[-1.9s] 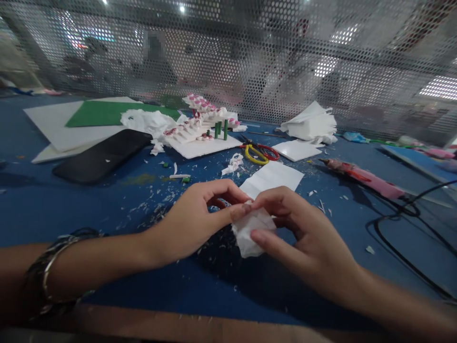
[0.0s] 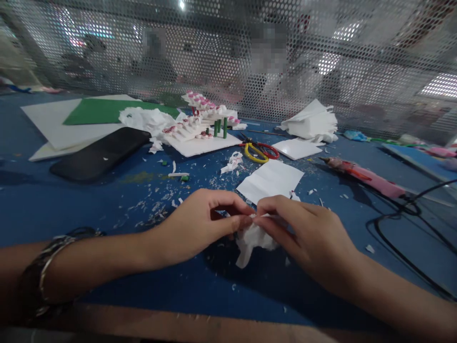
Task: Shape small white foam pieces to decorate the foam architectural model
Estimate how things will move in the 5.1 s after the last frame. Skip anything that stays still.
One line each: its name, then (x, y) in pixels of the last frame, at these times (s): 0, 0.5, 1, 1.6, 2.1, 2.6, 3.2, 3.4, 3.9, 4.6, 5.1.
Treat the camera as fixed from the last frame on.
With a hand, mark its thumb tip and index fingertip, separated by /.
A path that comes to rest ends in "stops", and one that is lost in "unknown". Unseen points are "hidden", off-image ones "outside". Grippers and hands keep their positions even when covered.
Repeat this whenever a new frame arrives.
crumpled white tissue-like foam piece: (253, 238) (254, 238) (253, 230) (252, 224) (255, 222) (260, 231) (247, 236) (246, 234) (251, 240) (252, 234) (254, 230)
left hand: (254, 218)/(255, 223) (256, 223)/(258, 223) (252, 209)/(259, 214) (250, 206)/(246, 207) (252, 224)/(258, 222) (253, 220)/(256, 220) (251, 217)/(254, 218) (253, 216)/(256, 216) (256, 222)/(261, 222) (253, 220)/(263, 219) (251, 214)/(262, 214)
right hand: (260, 214)/(255, 219) (260, 214)/(258, 220) (261, 211)/(265, 219) (262, 215)/(262, 217) (263, 222)/(260, 226) (270, 220)/(264, 224) (261, 234)/(249, 227) (263, 232)/(251, 226) (265, 226)/(259, 228) (263, 219)/(262, 224) (262, 217)/(267, 225)

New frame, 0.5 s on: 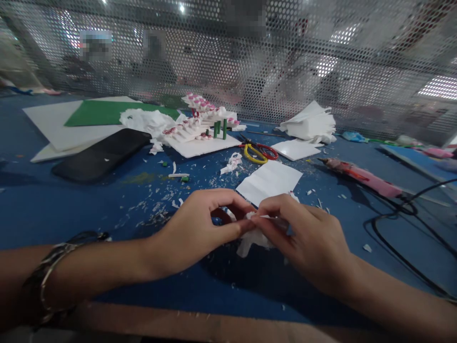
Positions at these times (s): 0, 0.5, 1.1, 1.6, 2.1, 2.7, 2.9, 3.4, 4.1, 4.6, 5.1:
crumpled white tissue-like foam piece: (253, 237) (252, 229) (251, 223) (254, 221) (259, 230) (246, 235) (246, 233) (250, 238) (251, 233) (254, 229) (255, 230)
left hand: (256, 222)/(257, 222) (252, 209)/(258, 213) (249, 206)/(246, 207) (251, 223)/(257, 221) (252, 219)/(255, 219) (250, 217)/(253, 217) (253, 216)/(255, 215) (255, 221)/(260, 221) (252, 220)/(262, 218) (251, 214)/(261, 214) (250, 215)/(262, 220)
right hand: (259, 214)/(257, 219) (260, 210)/(263, 218) (261, 215)/(261, 217) (262, 221)/(259, 225) (268, 219)/(263, 223) (260, 233)/(248, 226) (262, 231)/(250, 225) (263, 225)/(258, 227) (262, 218)/(261, 223) (261, 216)/(266, 224) (263, 217)/(261, 224)

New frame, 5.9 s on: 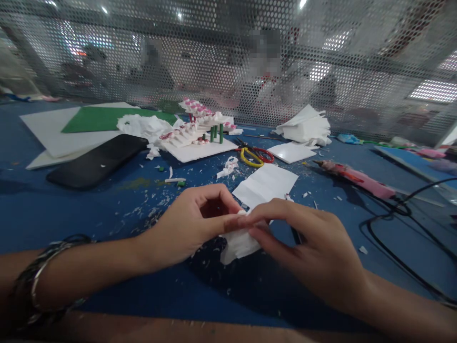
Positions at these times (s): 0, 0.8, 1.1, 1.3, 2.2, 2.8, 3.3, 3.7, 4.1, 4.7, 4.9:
crumpled white tissue-like foam piece: (241, 240) (242, 242) (247, 244) (246, 247) (243, 236) (247, 241) (247, 245) (247, 247) (247, 236) (245, 239) (242, 237)
left hand: (250, 220)/(238, 221) (249, 226)/(241, 222) (251, 229)/(242, 226) (251, 230)/(248, 227) (249, 215)/(248, 217) (250, 223)/(252, 230) (244, 226)/(254, 230) (250, 239)/(257, 237) (245, 224)/(261, 223) (251, 225)/(251, 223) (250, 218)/(244, 219)
right hand: (252, 230)/(244, 225) (257, 234)/(249, 229) (267, 236)/(254, 236) (259, 237)/(258, 240) (252, 226)/(239, 222) (263, 235)/(259, 237) (254, 229)/(259, 233) (252, 230)/(264, 239) (257, 223)/(261, 230) (258, 222)/(258, 228) (258, 227)/(256, 233)

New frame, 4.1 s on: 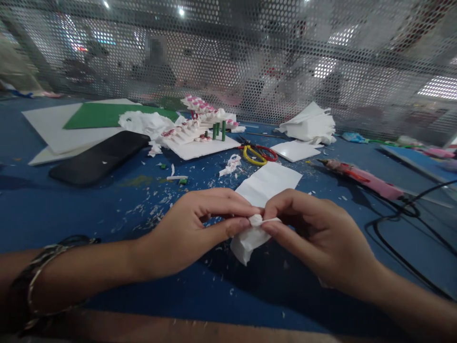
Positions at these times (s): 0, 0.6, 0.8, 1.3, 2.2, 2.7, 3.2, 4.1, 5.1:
crumpled white tissue-like foam piece: (251, 236) (250, 240) (247, 238) (248, 247) (252, 237) (255, 234) (251, 225) (251, 216) (254, 228)
left hand: (249, 224)/(266, 223) (256, 225)/(255, 223) (255, 218)/(249, 219) (255, 229)/(248, 227) (254, 231)/(255, 228) (253, 227)/(267, 226) (250, 216)/(255, 213) (251, 222)/(264, 214) (252, 214)/(253, 216)
right hand: (262, 223)/(266, 230) (262, 222)/(263, 228) (263, 227)/(261, 233) (259, 236)/(257, 241) (261, 228)/(261, 233) (263, 233)/(270, 236) (259, 226)/(264, 233) (258, 225)/(256, 228) (263, 222)/(258, 225)

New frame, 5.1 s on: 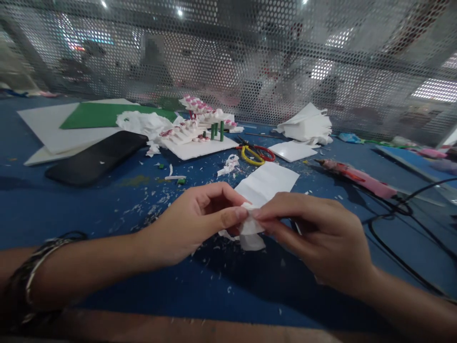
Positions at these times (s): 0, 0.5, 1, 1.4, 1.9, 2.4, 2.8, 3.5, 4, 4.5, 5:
crumpled white tissue-like foam piece: (251, 226) (248, 231) (250, 237) (248, 228) (246, 228) (248, 232) (247, 228) (249, 221) (248, 221) (248, 226) (247, 237)
left hand: (249, 212)/(249, 214) (250, 215)/(249, 220) (252, 224)/(251, 227) (249, 214)/(247, 217) (249, 218)/(248, 219) (249, 222)/(251, 225) (252, 231)/(260, 227) (245, 220)/(257, 216) (241, 217)/(268, 210) (242, 221)/(259, 202) (250, 219)/(270, 220)
right hand: (260, 220)/(254, 223) (261, 226)/(249, 224) (260, 229)/(254, 236) (255, 229)/(249, 224) (260, 222)/(252, 223) (258, 222)/(256, 224) (255, 226)/(258, 229) (260, 217)/(264, 222) (257, 220)/(261, 228) (255, 229)/(255, 226) (251, 229)/(238, 221)

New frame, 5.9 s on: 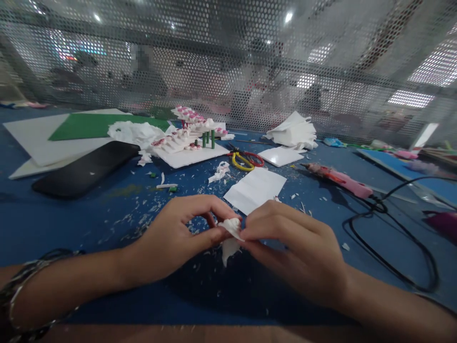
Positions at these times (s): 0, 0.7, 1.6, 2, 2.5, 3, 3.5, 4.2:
crumpled white tissue-like foam piece: (231, 232) (226, 221) (228, 219) (220, 199) (223, 200) (222, 201) (223, 200) (223, 205)
pink hot glue gun: (340, 180) (340, 180) (339, 176) (324, 153) (282, 175) (279, 176) (279, 177) (315, 171)
left hand: (229, 229)/(235, 228) (221, 216)/(230, 216) (219, 213)/(229, 213) (212, 199)/(219, 195) (215, 196)/(223, 195) (216, 197)/(224, 195) (216, 199)/(224, 196) (220, 204)/(222, 201)
right hand: (244, 242)/(242, 245) (394, 114)/(397, 112) (333, 177)/(356, 194) (322, 167)/(338, 173) (293, 192)/(293, 180) (292, 193)/(291, 186) (293, 194)/(291, 187) (314, 174)/(327, 184)

